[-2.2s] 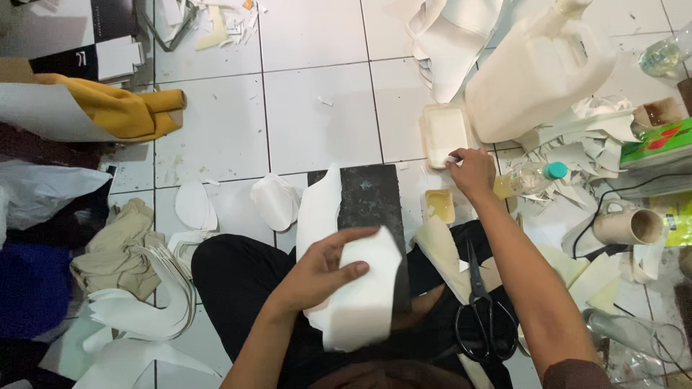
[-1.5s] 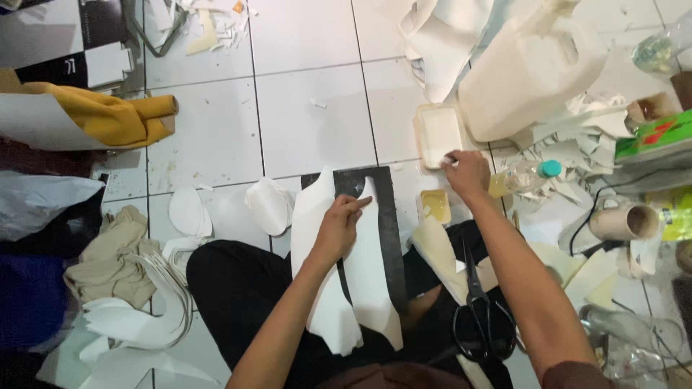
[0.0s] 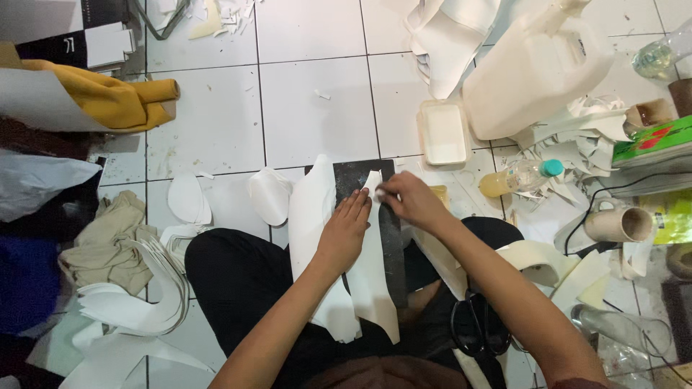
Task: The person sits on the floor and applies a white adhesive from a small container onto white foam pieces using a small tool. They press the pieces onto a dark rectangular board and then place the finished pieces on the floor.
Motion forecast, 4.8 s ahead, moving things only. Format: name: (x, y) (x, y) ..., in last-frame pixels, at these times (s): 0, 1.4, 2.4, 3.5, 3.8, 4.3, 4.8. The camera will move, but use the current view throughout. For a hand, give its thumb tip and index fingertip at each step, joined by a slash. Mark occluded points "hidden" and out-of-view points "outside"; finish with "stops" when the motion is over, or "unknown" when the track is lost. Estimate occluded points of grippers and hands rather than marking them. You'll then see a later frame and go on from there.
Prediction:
small white glue applicator: (379, 193) (379, 198) (449, 138) (380, 172) (379, 184) (382, 205) (381, 193)
left hand: (368, 221)/(369, 200) (368, 222)/(368, 203) (357, 209)/(357, 193) (368, 215)/(370, 196) (368, 213)/(369, 201) stops
right hand: (380, 198)/(375, 191) (384, 202)/(379, 199) (452, 141)/(454, 137) (379, 177)/(376, 169) (381, 191)/(375, 183) (387, 209)/(380, 205) (382, 196)/(377, 194)

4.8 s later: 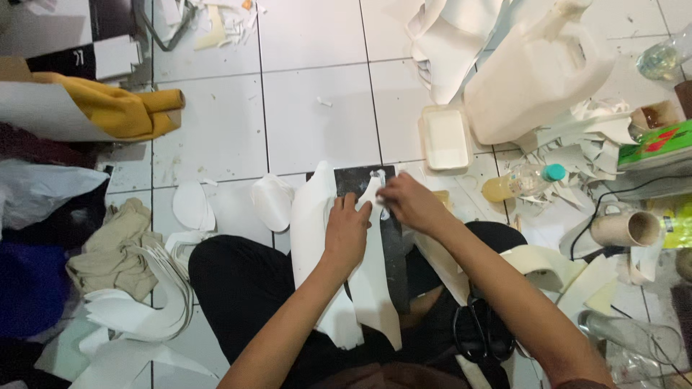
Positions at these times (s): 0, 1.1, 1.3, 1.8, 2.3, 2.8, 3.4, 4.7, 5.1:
small white glue applicator: (381, 199) (458, 141) (451, 143) (456, 157) (374, 180) (376, 218) (378, 235) (453, 157) (446, 150)
curved white foam piece: (370, 263) (363, 231) (369, 231) (365, 231) (367, 229) (367, 234) (367, 234) (366, 229) (362, 228)
left hand: (365, 223)/(366, 208) (362, 188)/(356, 173) (356, 190)/(351, 152) (376, 260)/(361, 224) (373, 259)/(360, 218) (370, 267)/(358, 222) (372, 275)/(360, 223) (368, 274)/(363, 241) (376, 281)/(365, 240)
right hand: (382, 202)/(377, 200) (454, 145)/(459, 134) (449, 148)/(451, 142) (457, 161)/(457, 154) (372, 186)/(372, 175) (376, 224)/(370, 215) (380, 243)/(376, 237) (449, 164)/(454, 151) (443, 152)/(447, 150)

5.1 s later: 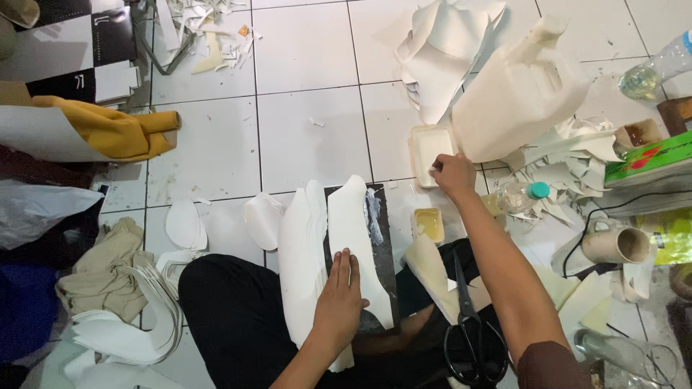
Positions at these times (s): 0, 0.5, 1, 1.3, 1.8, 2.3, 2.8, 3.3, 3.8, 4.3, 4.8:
small white glue applicator: (435, 169) (435, 177) (386, 286) (391, 315) (390, 307) (384, 291) (390, 325) (367, 242) (386, 294) (391, 329) (390, 329)
left hand: (366, 300)/(354, 258) (365, 303)/(355, 260) (370, 312)/(355, 261) stops
right hand: (432, 171)/(436, 168) (430, 180)/(437, 174) (384, 297)/(381, 284) (392, 324)/(387, 315) (392, 315)/(387, 307) (387, 298)/(385, 291) (395, 330)/(393, 326) (367, 246)/(366, 241) (392, 302)/(389, 297) (396, 338)/(394, 336) (395, 334)/(389, 329)

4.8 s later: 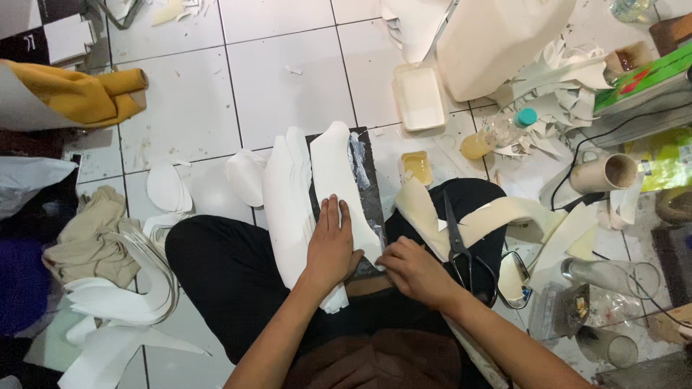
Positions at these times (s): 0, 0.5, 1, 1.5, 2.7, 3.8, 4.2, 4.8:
small white glue applicator: (381, 266) (382, 260) (381, 259) (351, 153) (455, 225) (469, 246) (472, 251) (472, 192)
curved white foam piece: (338, 193) (339, 193) (339, 190) (340, 192) (350, 186) (351, 57) (355, 51) (359, 50)
left hand: (362, 254)/(344, 203) (361, 253)/(344, 203) (361, 252)/(345, 200) (362, 254)/(345, 201) (359, 205)/(348, 197) (356, 80)/(340, 81) (357, 91)/(351, 86) (356, 67)/(348, 82)
right hand: (385, 270)/(379, 266) (386, 264)/(381, 262) (387, 264)/(381, 262) (350, 159)/(350, 150) (454, 229)/(459, 220) unknown

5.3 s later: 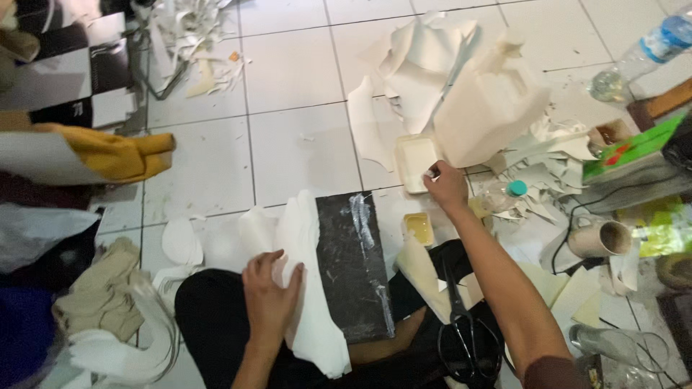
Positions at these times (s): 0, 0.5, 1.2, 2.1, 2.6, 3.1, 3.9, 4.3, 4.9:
small white glue applicator: (430, 173) (420, 176) (426, 185) (431, 184) (429, 185) (431, 183) (429, 183) (428, 185) (357, 197)
curved white foam piece: (307, 281) (307, 281) (294, 284) (336, 273) (352, 261) (359, 279) (348, 273) stops
left hand: (300, 267)/(282, 253) (317, 262)/(273, 241) (282, 253)/(274, 249) (327, 256)/(321, 232) (344, 238)/(314, 211) (358, 279)/(354, 247) (339, 272)/(330, 245) (337, 276)/(338, 240) (334, 272)/(340, 235)
right hand: (425, 178)/(431, 175) (420, 178)/(423, 176) (422, 189)/(428, 185) (428, 187)/(434, 183) (426, 188)/(432, 184) (429, 187)/(434, 182) (425, 189)/(432, 184) (424, 188)/(431, 182) (356, 204)/(353, 195)

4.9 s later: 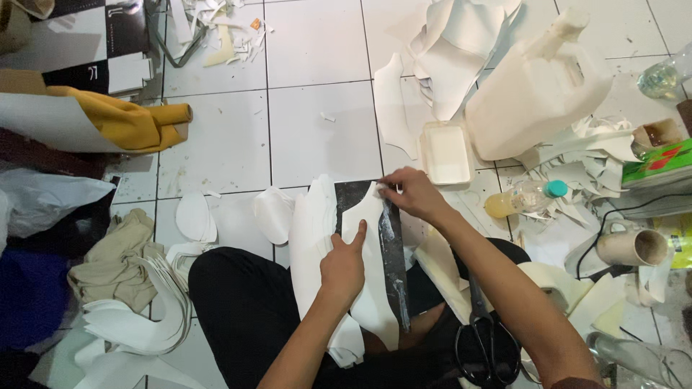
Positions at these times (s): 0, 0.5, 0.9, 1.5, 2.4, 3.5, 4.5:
small white glue applicator: (382, 186) (377, 186) (379, 210) (376, 216) (375, 174) (450, 164) (461, 172)
curved white foam piece: (368, 265) (368, 266) (368, 266) (368, 266) (369, 266) (372, 258) (364, 250)
left hand: (354, 263)/(362, 225) (353, 262)/(363, 224) (351, 263)/(362, 224) (355, 265)/(361, 224) (352, 262)/(361, 225) (368, 267)/(362, 229) (366, 271)/(361, 241)
right hand: (381, 194)/(378, 184) (378, 193)/(374, 187) (380, 215)/(377, 208) (376, 222)/(379, 220) (377, 179)/(377, 173) (449, 166)/(451, 164) (456, 175)/(464, 169)

